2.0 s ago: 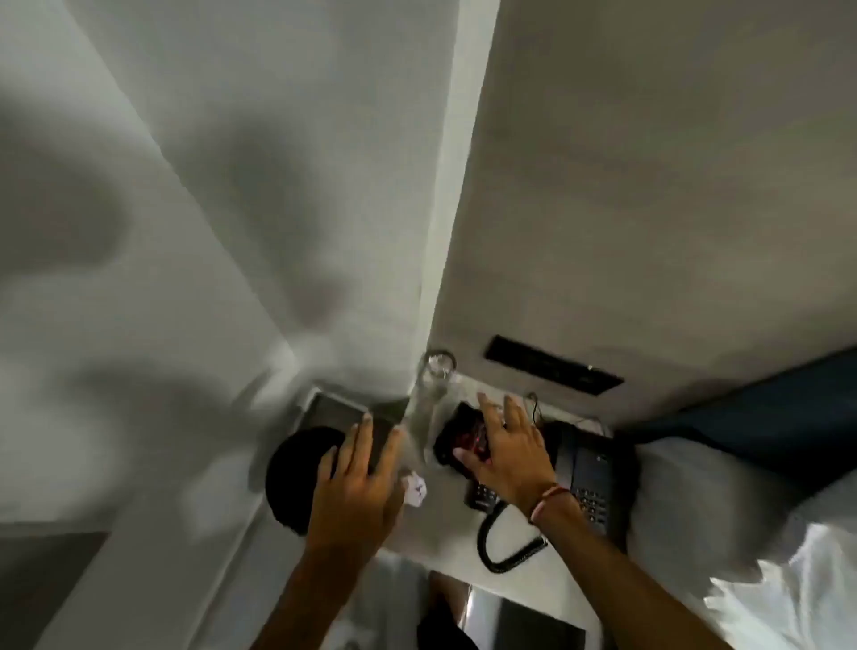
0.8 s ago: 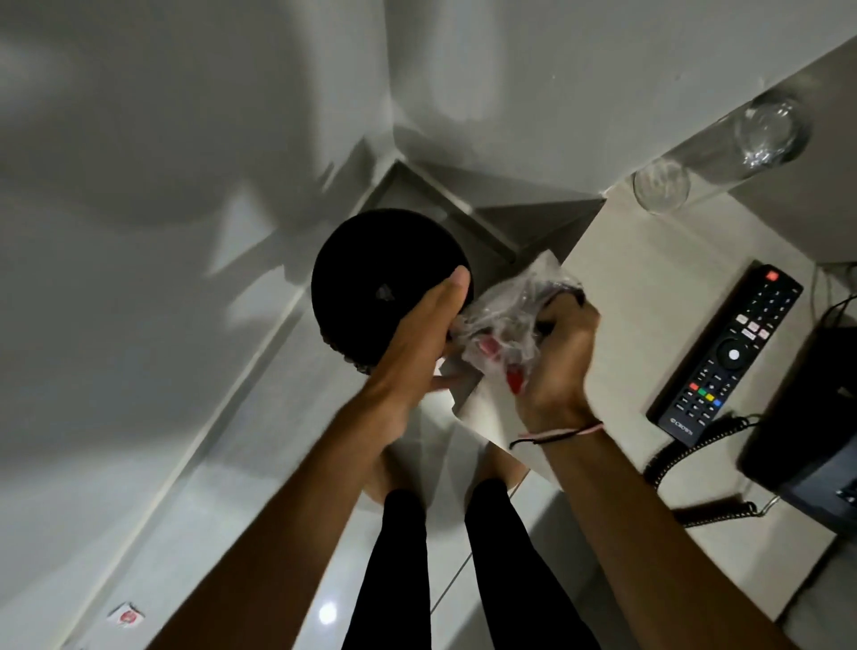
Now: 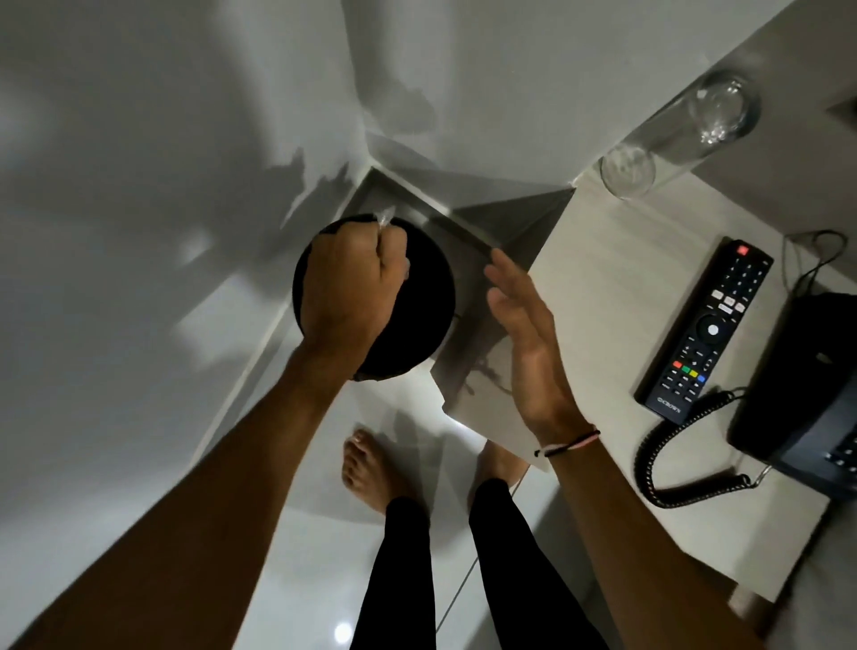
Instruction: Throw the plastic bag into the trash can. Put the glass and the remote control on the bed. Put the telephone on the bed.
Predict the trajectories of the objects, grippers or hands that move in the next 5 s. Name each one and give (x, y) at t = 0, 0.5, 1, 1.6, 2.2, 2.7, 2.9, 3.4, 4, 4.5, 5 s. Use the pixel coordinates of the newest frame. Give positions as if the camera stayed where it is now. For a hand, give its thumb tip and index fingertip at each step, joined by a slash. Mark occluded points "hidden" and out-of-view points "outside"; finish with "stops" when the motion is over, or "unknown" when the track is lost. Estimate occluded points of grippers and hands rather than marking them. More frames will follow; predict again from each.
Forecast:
clear plastic bag with red and black contents: (387, 222) (379, 260) (373, 286) stops
clear drinking glass: (680, 134) (680, 134) (699, 87) outside outside outside outside stops
black remote control: (708, 331) (708, 331) (710, 320) (776, 440) outside outside outside stops
black corded telephone: (803, 395) (803, 395) (803, 395) (803, 395) (803, 395) (803, 395) (803, 395) (803, 395) (806, 389) outside outside
left hand: (376, 216)/(385, 270) (467, 302)/(459, 256) (649, 178)/(706, 152) outside outside outside outside outside outside/(838, 374) outside outside
right hand: (487, 295)/(490, 252) (631, 349)/(663, 319) (673, 344)/(740, 325) (779, 452)/(792, 442) outside outside outside outside outside outside outside

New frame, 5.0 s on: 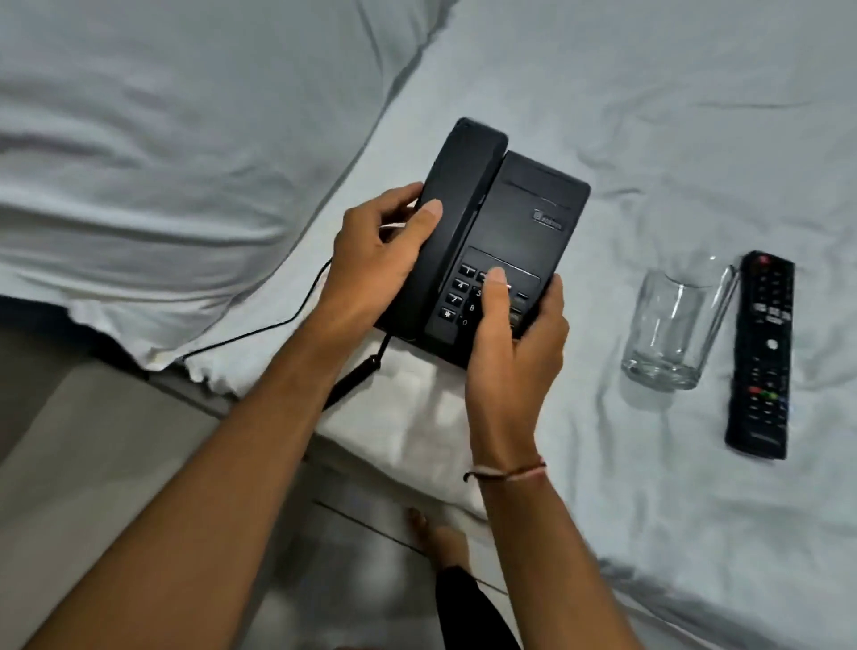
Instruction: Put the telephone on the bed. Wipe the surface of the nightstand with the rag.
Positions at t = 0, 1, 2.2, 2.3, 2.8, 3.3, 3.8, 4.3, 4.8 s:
green rag: hidden hidden hidden outside (208, 515) outside (139, 571) (134, 476) outside

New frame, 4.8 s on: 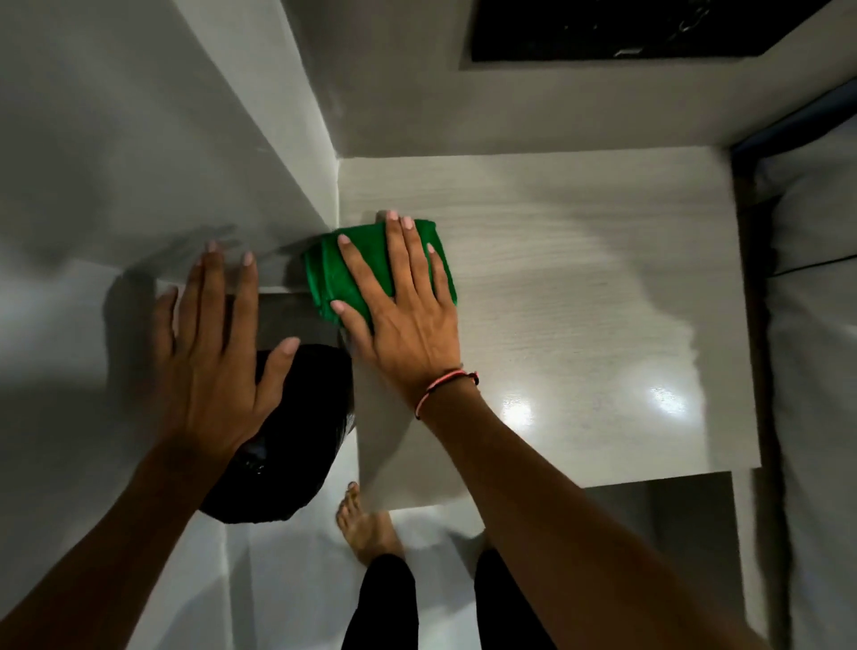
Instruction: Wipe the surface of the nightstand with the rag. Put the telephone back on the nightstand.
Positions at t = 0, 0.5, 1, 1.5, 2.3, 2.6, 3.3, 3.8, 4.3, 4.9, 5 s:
black corded telephone: hidden hidden hidden hidden hidden outside outside outside (767, 299) (753, 300) (753, 300)
green rag: (379, 271) (712, 218) (419, 211) (380, 314) hidden hidden (417, 322) (417, 322) (417, 322) (409, 321) (399, 323)
left hand: (285, 327)/(237, 254) (407, 313)/(362, 247) (343, 307)/(286, 242) (339, 339)/(339, 293) outside outside outside (846, 367)/(801, 286) (748, 309)/(686, 256) (391, 315)/(361, 282) (385, 315)/(360, 297)
right hand: (346, 298)/(356, 238) (702, 234)/(739, 199) (394, 226)/(402, 180) (384, 320)/(411, 283) outside outside outside outside (846, 277)/(808, 263) (476, 313)/(482, 282) (428, 308)/(444, 291)

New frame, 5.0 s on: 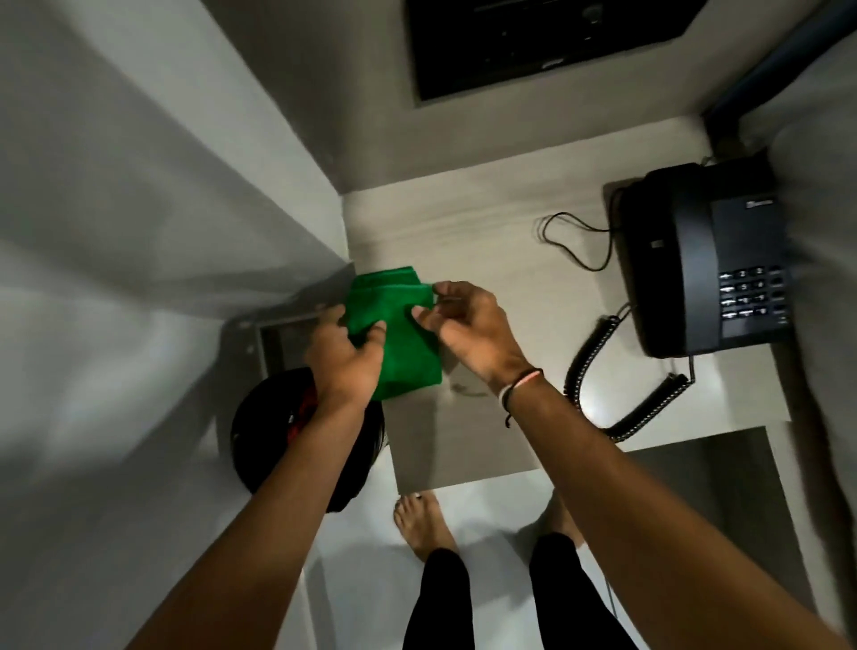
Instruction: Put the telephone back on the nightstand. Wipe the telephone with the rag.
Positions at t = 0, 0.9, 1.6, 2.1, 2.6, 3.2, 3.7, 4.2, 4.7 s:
green rag: (394, 331) (838, 129) (777, 354) (761, 189) outside (703, 253) (713, 374) (384, 349) (392, 376)
left hand: (379, 326)/(358, 314) (656, 266)/(627, 195) (681, 293)/(657, 213) (682, 289)/(658, 209) (621, 293)/(591, 223) (586, 307)/(568, 247) (576, 297)/(543, 253) (385, 351)/(374, 334) (620, 268)/(584, 176)
right hand: (412, 314)/(427, 297) (812, 175)/(816, 129) (784, 405)/(735, 339) (740, 244)/(711, 178) (844, 307)/(820, 237) (669, 313)/(661, 239) (697, 406)/(689, 364) (407, 328)/(416, 303) (630, 281)/(716, 191)

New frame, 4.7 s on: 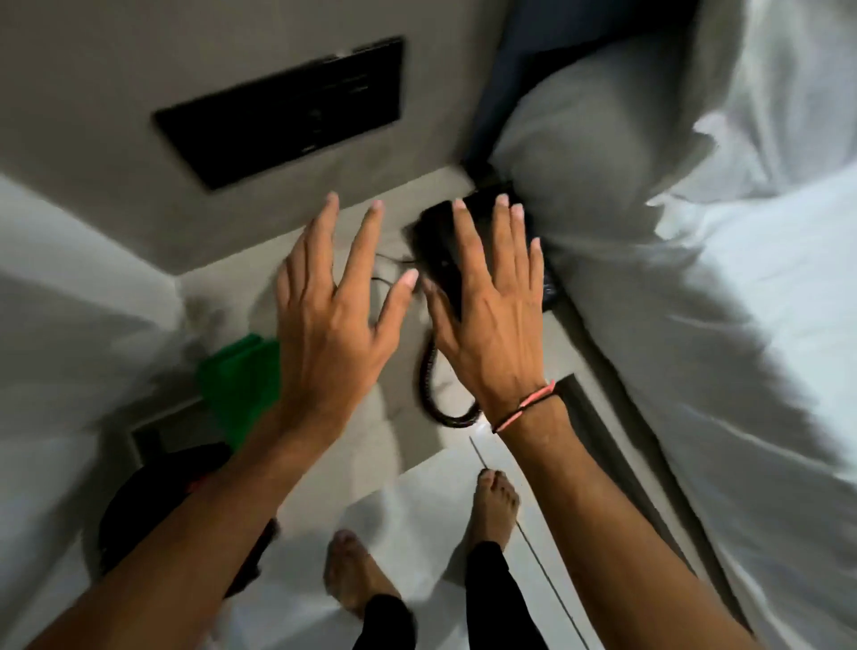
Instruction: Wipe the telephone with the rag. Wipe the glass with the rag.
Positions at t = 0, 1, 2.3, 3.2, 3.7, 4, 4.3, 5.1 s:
clear drinking glass: hidden outside (368, 313) (356, 279) (348, 257) (371, 248) (389, 240) (359, 295)
green rag: (244, 385) hidden (253, 372) (302, 335) (340, 307) (319, 297) (288, 283) (244, 224)
left hand: (407, 268)/(370, 208) outside (286, 373)/(260, 378) unknown
right hand: (430, 279)/(466, 208) outside (370, 293)/(365, 287) unknown

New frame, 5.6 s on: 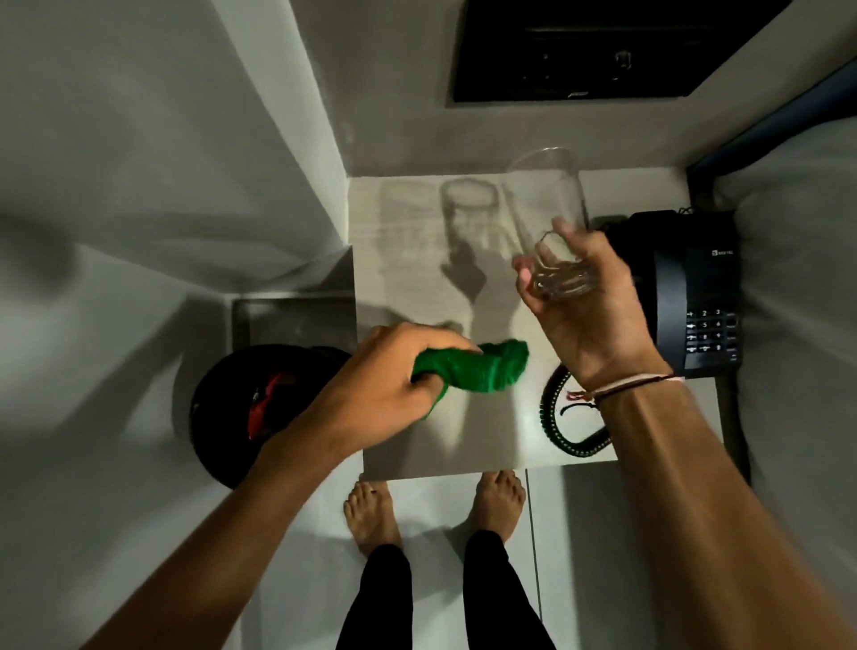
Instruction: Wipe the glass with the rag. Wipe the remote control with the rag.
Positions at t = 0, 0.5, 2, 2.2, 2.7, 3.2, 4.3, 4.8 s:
clear drinking glass: (550, 224) (382, 191) hidden hidden hidden hidden (365, 181) (365, 181)
black remote control: hidden hidden outside outside outside outside (537, 325) (590, 279)
green rag: (469, 369) (430, 371) outside outside outside outside (519, 254) (591, 270)
left hand: (424, 382)/(484, 356) (415, 430)/(434, 387) outside outside outside outside (443, 318)/(521, 255) (528, 319)/(610, 273)
right hand: (557, 228)/(547, 226) (360, 209)/(397, 156) outside outside outside outside (542, 251)/(508, 265) (612, 265)/(588, 252)

